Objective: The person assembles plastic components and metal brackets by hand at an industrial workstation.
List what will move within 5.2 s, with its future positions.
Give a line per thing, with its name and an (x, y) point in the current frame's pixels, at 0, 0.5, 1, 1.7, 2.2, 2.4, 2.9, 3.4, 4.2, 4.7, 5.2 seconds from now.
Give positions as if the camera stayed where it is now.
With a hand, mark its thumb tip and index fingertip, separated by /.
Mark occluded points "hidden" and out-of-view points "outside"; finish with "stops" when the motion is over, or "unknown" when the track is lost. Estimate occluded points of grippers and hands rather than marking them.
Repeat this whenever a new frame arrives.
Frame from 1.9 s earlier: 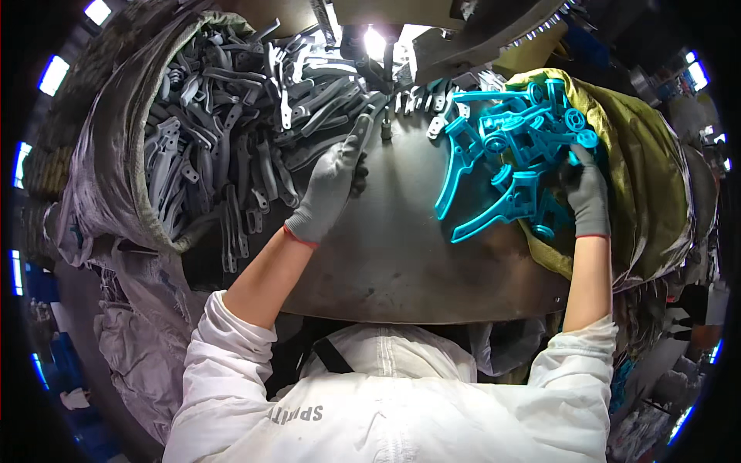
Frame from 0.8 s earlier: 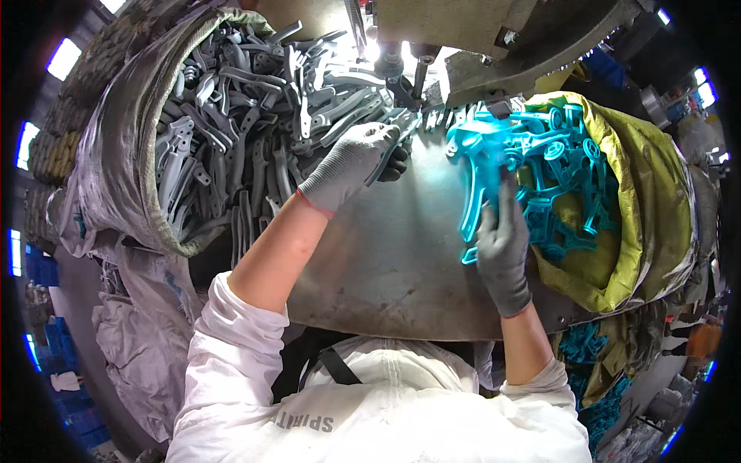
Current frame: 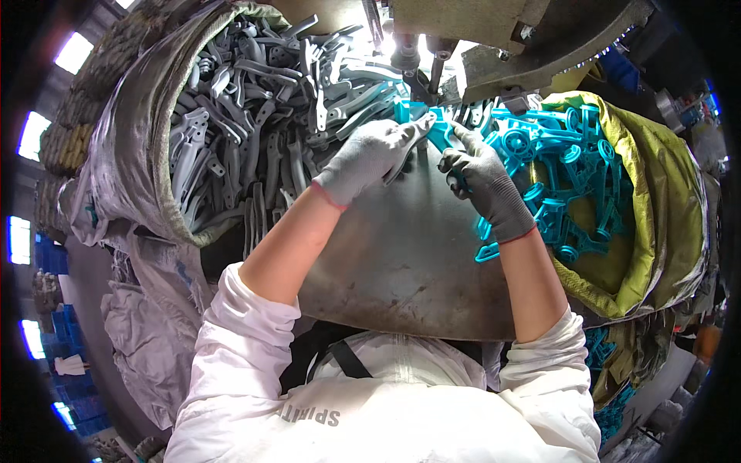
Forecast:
teal plastic frame: (438, 130) (437, 128) (434, 142) (375, 221) stops
grey metal lever: (410, 141) (408, 140) (410, 162) (368, 245) stops
teal plastic frame: hidden hidden hidden (486, 151) (446, 124) (437, 128) (435, 126) (437, 140) (384, 224) stops
grey metal lever: hidden (363, 185) (390, 149) (404, 136) (409, 141) (410, 144) (410, 145) (410, 167) (369, 238) stops
teal plastic frame: hidden hidden hidden hidden hidden hidden hidden hidden (522, 132) (484, 127) (437, 131)
grey metal lever: hidden hidden hidden hidden hidden hidden (360, 99) (415, 128) (410, 131) (405, 137) (408, 147)
left hand: (410, 129)/(408, 138) (350, 177)/(355, 165) (389, 157)/(381, 158) (401, 140)/(411, 155) (426, 120)/(423, 146) (412, 135)/(402, 141) (362, 121)/(351, 109) (409, 159)/(403, 160) (417, 120)/(422, 139) (416, 126)/(426, 141) (407, 138)/(399, 138)
right hand: (448, 155)/(450, 125) (452, 150)/(457, 123) (449, 166)/(447, 142) (498, 181)/(497, 156) (456, 148)/(461, 119) (445, 157)/(445, 128) (452, 155)/(456, 125) (449, 163)/(447, 136) (543, 159)/(539, 122) (500, 145)/(493, 121) (454, 158)/(451, 132)

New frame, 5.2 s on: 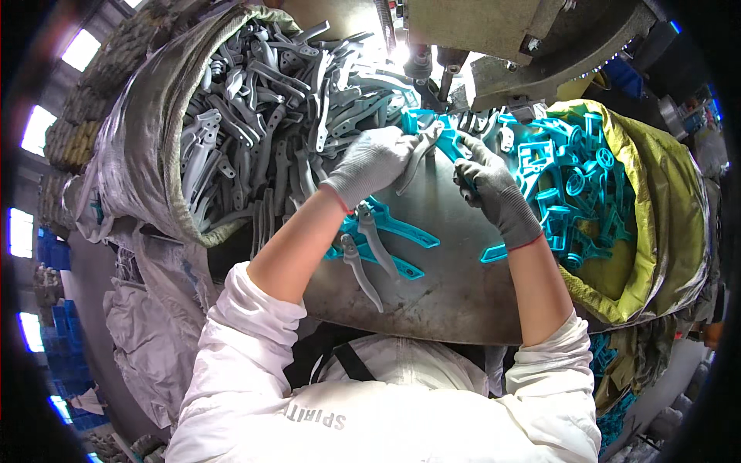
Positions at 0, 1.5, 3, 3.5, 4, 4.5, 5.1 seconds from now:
teal plastic frame: (446, 139) (380, 226) stops
grey metal lever: (418, 154) (387, 246) stops
teal plastic frame: (535, 162) (536, 157) (442, 135) (444, 142) (390, 220) stops
grey metal lever: hidden (427, 144) (416, 148) (418, 158) (383, 230) stops
teal plastic frame: (498, 251) (498, 251) (498, 251) (498, 251) (530, 251) (475, 135) (444, 139)
grey metal lever: hidden hidden hidden (352, 87) (412, 157) (413, 135) (407, 154)
left hand: (415, 145)/(408, 145) (404, 166)/(405, 171) (359, 114)/(359, 110) (346, 111)/(337, 99) (413, 176)/(422, 166) (429, 124)/(431, 150) (363, 130)/(359, 114)
right hand: (461, 165)/(458, 140) (526, 193)/(541, 159) (461, 159)/(461, 136) (451, 169)/(453, 143) (516, 263)/(514, 259) (486, 153)/(485, 129) (453, 163)/(455, 140)

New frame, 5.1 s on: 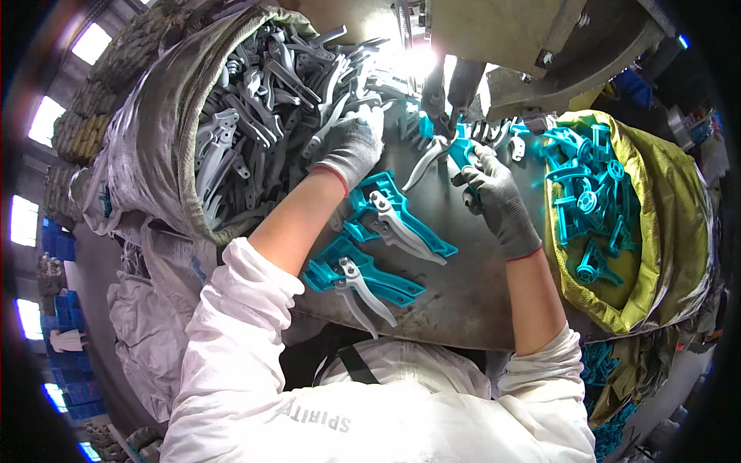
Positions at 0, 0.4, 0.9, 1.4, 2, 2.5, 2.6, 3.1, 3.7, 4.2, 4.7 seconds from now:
teal plastic frame: (461, 148) (457, 146) (470, 149) (418, 208) stops
grey metal lever: (425, 161) (428, 158) (411, 191) (393, 225) stops
teal plastic frame: hidden (596, 266) (596, 266) (586, 264) (472, 142) (458, 149) (458, 149) (464, 155) (430, 210) stops
grey metal lever: (368, 106) (348, 116) (473, 148) (431, 156) (435, 148) (425, 162) (424, 160) (447, 176) (427, 194) (410, 209) (410, 209)
teal plastic frame: hidden hidden hidden hidden hidden hidden hidden (539, 166) (535, 163) (472, 139) (459, 144)
grey metal lever: hidden hidden hidden hidden hidden (331, 86) (328, 90) (367, 127) (428, 147) (434, 147) (431, 160)
left hand: (377, 135)/(374, 119) (379, 138)/(375, 123) (445, 157)/(442, 169) (419, 151)/(429, 165) (441, 137)/(441, 152) (336, 124)/(333, 114) (337, 117)/(332, 110) (359, 138)/(367, 117) (423, 159)/(431, 161) (443, 140)/(441, 156) (362, 104)/(359, 100)
right hand: (466, 170)/(468, 148) (474, 178)/(471, 148) (460, 180)/(459, 155) (602, 279)/(602, 243) (474, 159)/(474, 133) (465, 168)/(468, 144) (466, 166)/(470, 141) (468, 178)/(466, 155) (556, 193)/(557, 168) (479, 155)/(480, 136) (467, 163)/(460, 142)

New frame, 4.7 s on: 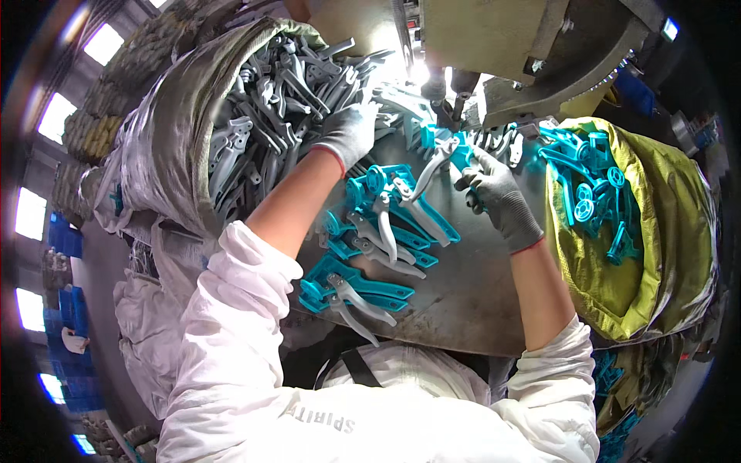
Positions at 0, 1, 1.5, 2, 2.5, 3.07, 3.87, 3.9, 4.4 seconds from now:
teal plastic frame: (359, 297) (359, 297) (359, 297) (359, 297) (359, 297) (359, 297) (347, 274) (346, 273) (357, 221)
grey metal lever: (352, 322) (352, 322) (352, 322) (352, 322) (352, 322) (352, 322) (349, 289) (348, 290) hidden
teal plastic frame: (361, 285) (361, 285) (361, 285) (361, 285) (361, 285) (361, 285) (353, 265) (352, 266) (351, 207)
grey metal lever: (360, 303) (360, 303) (360, 303) (360, 303) (360, 303) (360, 303) (354, 288) (351, 288) (365, 249)
teal plastic frame: (382, 247) (382, 247) (382, 247) (382, 247) (382, 247) (382, 247) (382, 247) (382, 247) (380, 215)
teal plastic frame: (391, 231) (391, 231) (391, 231) (391, 231) (391, 231) (391, 231) (391, 231) (391, 231) (385, 201)
teal plastic frame: (399, 212) (399, 212) (399, 212) (399, 212) (399, 212) (399, 212) (399, 212) (399, 212) (356, 181)
teal plastic frame: (417, 203) (417, 203) (417, 203) (417, 203) (417, 203) (417, 203) (417, 203) (417, 203) (398, 170)
teal plastic frame: (459, 153) (463, 167) (410, 195) (410, 195) (410, 195) (410, 195) (410, 195) (410, 195) (376, 154)
grey metal lever: (432, 168) (440, 179) (411, 177) (383, 175) (383, 175) (383, 175) (383, 175) (383, 175) hidden
teal plastic frame: hidden hidden (568, 172) (515, 147) (488, 146) (461, 154) (458, 160) (459, 160) (396, 159)
grey metal lever: (368, 102) (453, 155) (432, 153) (434, 154) (435, 152) (432, 172) (435, 179) (435, 179) (398, 205)
left hand: (369, 115)/(366, 110) (447, 179)/(435, 181) (432, 169)/(423, 181) (438, 147)/(444, 159) (441, 147)/(445, 159) (360, 179)/(362, 173) (344, 266)/(340, 263) (343, 265)/(340, 262) (369, 247)/(352, 228)
right hand: (468, 171)/(462, 151) (470, 182)/(468, 162) (578, 157)/(578, 173) (518, 160)/(540, 126) (495, 161)/(497, 141) (470, 175)/(471, 151) (469, 181)/(469, 161) (470, 180)/(470, 161) (413, 193)/(408, 162)

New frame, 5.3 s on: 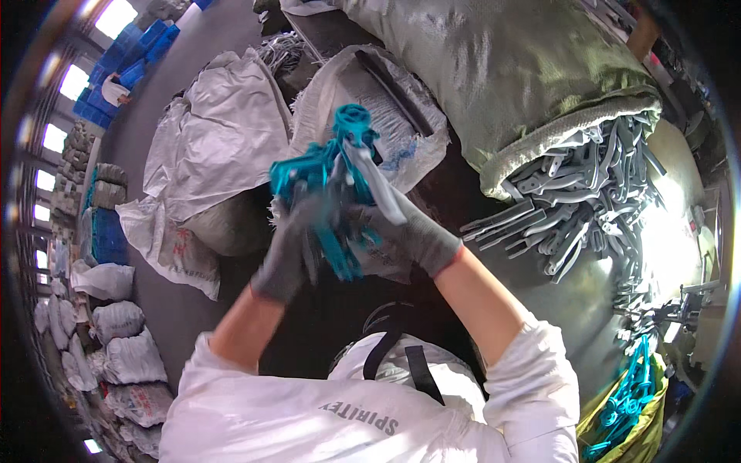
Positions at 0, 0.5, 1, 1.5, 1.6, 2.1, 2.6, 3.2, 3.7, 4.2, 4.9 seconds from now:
teal plastic frame: hidden hidden (642, 381) (609, 407) (630, 391) (644, 343) (631, 317) (628, 322) (628, 322) (570, 331) (570, 331)
grey metal lever: hidden hidden (505, 223) (630, 288) (631, 286) (629, 303) (613, 303) (610, 317) (610, 309) (542, 335) (542, 335)
teal plastic frame: hidden hidden hidden hidden hidden hidden hidden hidden (652, 375) (649, 375) (644, 340)
grey metal lever: hidden hidden hidden hidden hidden hidden hidden (613, 217) (632, 234) (618, 227) (628, 307)
left hand: (315, 203)/(327, 191) (414, 179)/(416, 167) (548, 247)/(548, 235) (626, 294)/(625, 295) (624, 287)/(625, 287) (636, 305)/(622, 310) (614, 298)/(616, 285) (612, 238)/(608, 216) (626, 234)/(628, 225) (605, 239)/(615, 229) (640, 309)/(623, 313)
right hand: (355, 219)/(354, 181) (518, 358)/(525, 330) (634, 363)/(632, 358) (604, 391)/(610, 388) (608, 394)/(622, 384) (635, 347)/(641, 332) (617, 330)/(626, 313) (617, 336)/(622, 319) (617, 338)/(623, 320) (649, 361)/(639, 370) (637, 339)/(641, 321)

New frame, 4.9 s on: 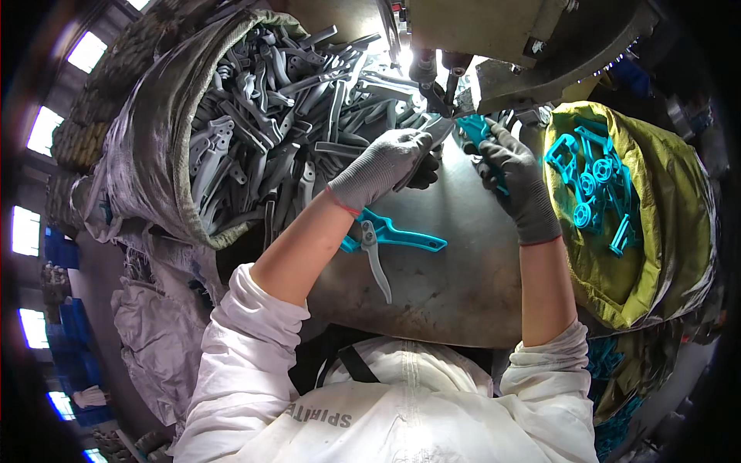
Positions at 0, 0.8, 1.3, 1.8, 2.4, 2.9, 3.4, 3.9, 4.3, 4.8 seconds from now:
teal plastic frame: (477, 139) (462, 134) (458, 134) (453, 142) (451, 150) (405, 245) stops
grey metal lever: (426, 145) (420, 146) (420, 152) (422, 162) (425, 172) (396, 269) stops
teal plastic frame: hidden hidden hidden hidden hidden (618, 178) (649, 142) (467, 134) (461, 134) (452, 140)
grey metal lever: (339, 148) (339, 148) (339, 148) (369, 152) (395, 144) (423, 184) (422, 135) (424, 144) (424, 149) (421, 162)
left hand: (434, 130)/(436, 151) (432, 127)/(435, 148) (442, 126)/(439, 155) (355, 157)/(354, 145) (381, 157)/(381, 144) (419, 196)/(418, 197) (413, 146)/(417, 169) (437, 131)/(438, 148) (441, 130)/(440, 151) (374, 120)/(366, 116)
right hand: (486, 142)/(482, 122) (479, 147)/(480, 123) (469, 155)/(470, 128) (460, 164)/(464, 137) (459, 174)/(453, 146) (604, 189)/(602, 175) (620, 154)/(626, 145) (475, 152)/(477, 129) (468, 154)/(473, 127) (458, 162)/(459, 139)

